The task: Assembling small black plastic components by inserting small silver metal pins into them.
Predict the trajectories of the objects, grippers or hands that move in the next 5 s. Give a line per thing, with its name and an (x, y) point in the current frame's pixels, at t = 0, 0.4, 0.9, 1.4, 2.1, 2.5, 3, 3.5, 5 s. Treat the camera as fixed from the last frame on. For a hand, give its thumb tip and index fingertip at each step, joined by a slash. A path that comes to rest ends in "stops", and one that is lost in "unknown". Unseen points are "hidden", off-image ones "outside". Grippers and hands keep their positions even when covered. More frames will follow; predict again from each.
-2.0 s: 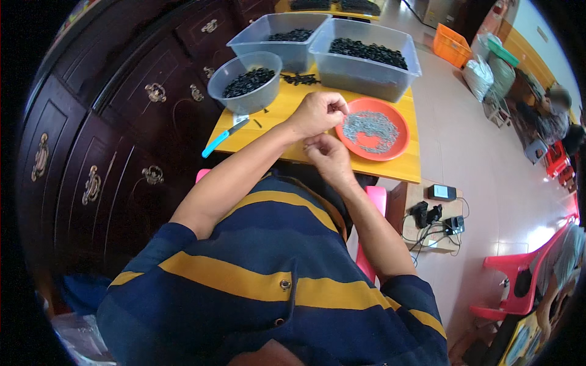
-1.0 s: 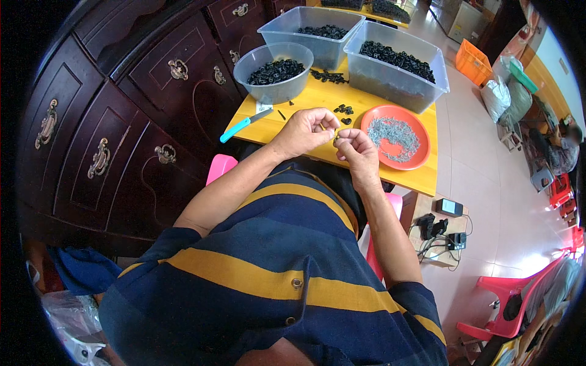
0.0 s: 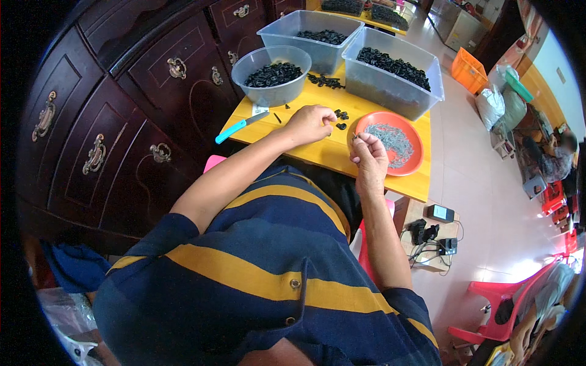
small black plastic buckle piece: (353, 136) (358, 135) (355, 134) (346, 140) (343, 142) (361, 136) (356, 136) (342, 142) (335, 142)
small black plastic insert: hidden hidden hidden (330, 121) (329, 135) (329, 136) (328, 136) (328, 137) (332, 140)
left hand: (331, 129)/(333, 121) (346, 128)/(345, 124) (340, 122)/(340, 121) (329, 118)/(334, 117) (328, 131)/(332, 132) (354, 170)/(358, 166) (345, 163)/(347, 159) (330, 132)/(334, 132) (329, 145)/(336, 136)
right hand: (357, 140)/(359, 135) (358, 138)/(361, 134) (356, 139)/(359, 135) (351, 140)/(353, 136) (346, 141)/(348, 137) (364, 141)/(363, 136) (361, 139)/(362, 134) (346, 142)/(347, 137) (339, 146)/(339, 140)

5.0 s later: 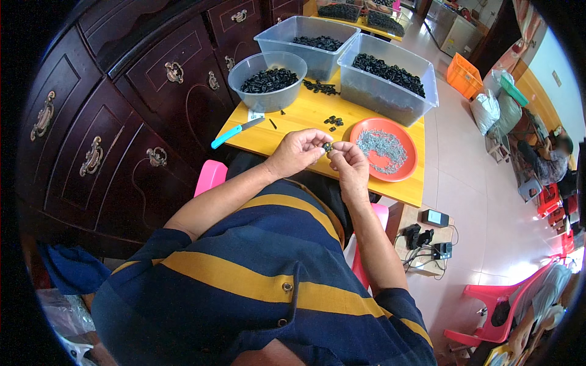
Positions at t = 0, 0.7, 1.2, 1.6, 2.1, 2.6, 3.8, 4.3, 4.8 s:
small black plastic buckle piece: (330, 148) (326, 150) (326, 149) (326, 150) (326, 149) (323, 151) (332, 159) (325, 143) (312, 29)
small black plastic insert: (326, 146) (324, 149) (325, 149) (325, 149) (325, 148) (322, 151) (331, 159) (325, 143) (312, 29)
left hand: (323, 151)/(330, 142) (320, 152)/(331, 145) (329, 160)/(337, 138) (326, 157)/(327, 145) (326, 158)/(328, 144) (325, 157)/(324, 147) (331, 165)/(337, 154) (322, 145)/(326, 139) (309, 31)/(313, 28)
right hand: (333, 152)/(334, 146) (330, 152)/(329, 150) (333, 150)/(327, 151) (336, 150)/(330, 152) (335, 149)/(331, 153) (332, 150)/(328, 155) (340, 158)/(335, 163) (329, 168)/(326, 169) (318, 165)/(316, 164)

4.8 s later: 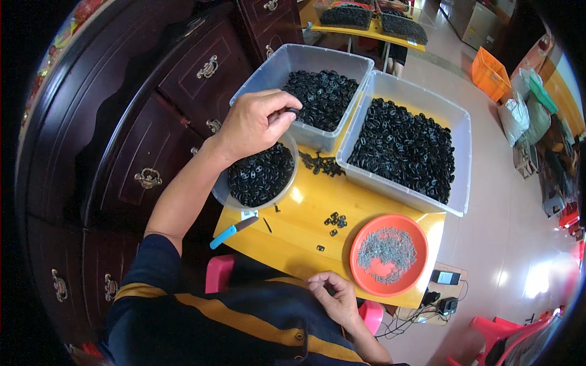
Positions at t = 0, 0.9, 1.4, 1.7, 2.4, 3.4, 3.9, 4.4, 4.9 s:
handful of black plastic pieces: hidden hidden hidden hidden (407, 165) (384, 166) (323, 234) (330, 229) (326, 241)
left hand: (289, 116)/(295, 108) (385, 168)/(394, 147) (412, 156)/(402, 126) (421, 179)/(411, 156) (412, 180)/(407, 165) (407, 131)/(409, 144) (333, 235)/(333, 227) (331, 237)/(335, 224) (306, 210)/(313, 193)
right hand: (312, 286)/(311, 282) (435, 216)/(436, 212) (461, 181)/(461, 173) (459, 183)/(459, 176) (459, 181)/(460, 174) (471, 222)/(480, 206) (352, 245)/(355, 231) (322, 239)/(341, 219) (338, 239)/(350, 217)

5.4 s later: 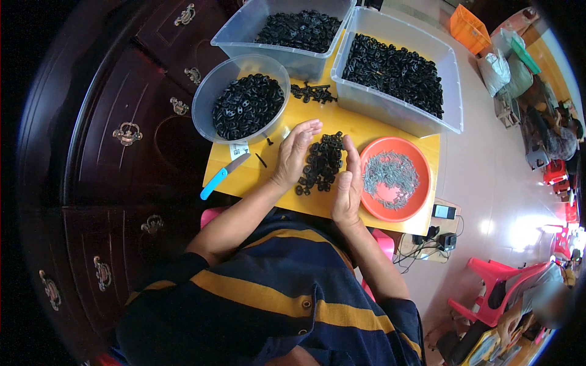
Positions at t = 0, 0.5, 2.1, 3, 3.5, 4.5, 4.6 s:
left hand: (305, 131)/(317, 121) (316, 135)/(318, 122) (302, 146)/(305, 129) (309, 149)/(311, 132) (304, 160)/(302, 143) (326, 202)/(331, 190) (327, 203)/(332, 192)
right hand: (350, 173)/(352, 141) (386, 198)/(376, 170) outside unknown

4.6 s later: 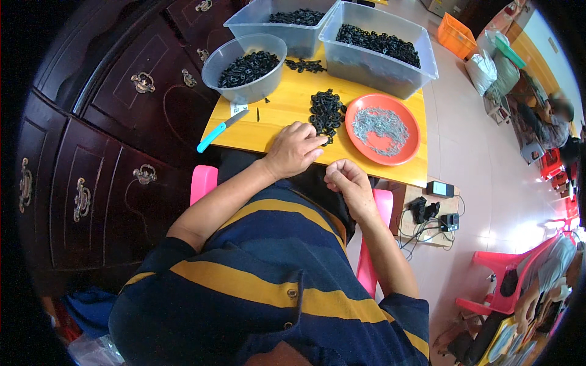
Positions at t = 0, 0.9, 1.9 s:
black oval plastic piece: (328, 141) (340, 153) hidden
left hand: (320, 152)/(324, 140) (337, 157)/(339, 150) (306, 157)/(309, 142)
right hand: (331, 169)/(329, 171) (344, 159)/(339, 159) (335, 158)/(340, 157)

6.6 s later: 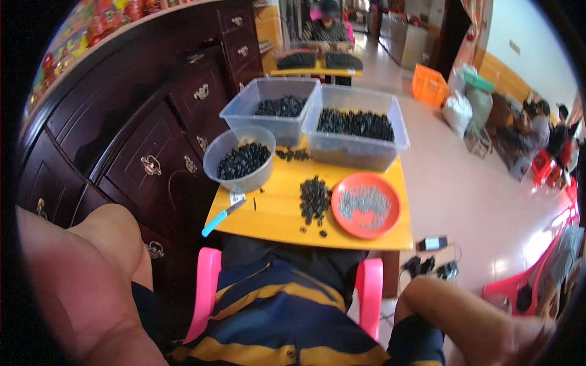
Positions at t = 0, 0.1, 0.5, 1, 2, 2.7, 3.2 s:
small black plastic insert: (303, 230) (303, 230) (303, 230) (303, 230) (307, 222) (311, 221) (317, 228)
left hand: (166, 165)/(161, 143) (172, 180)/(168, 159) (185, 184)/(185, 166) (201, 212)/(199, 197) (305, 229)/(306, 221) (308, 223)/(309, 219) (314, 234)/(316, 229)

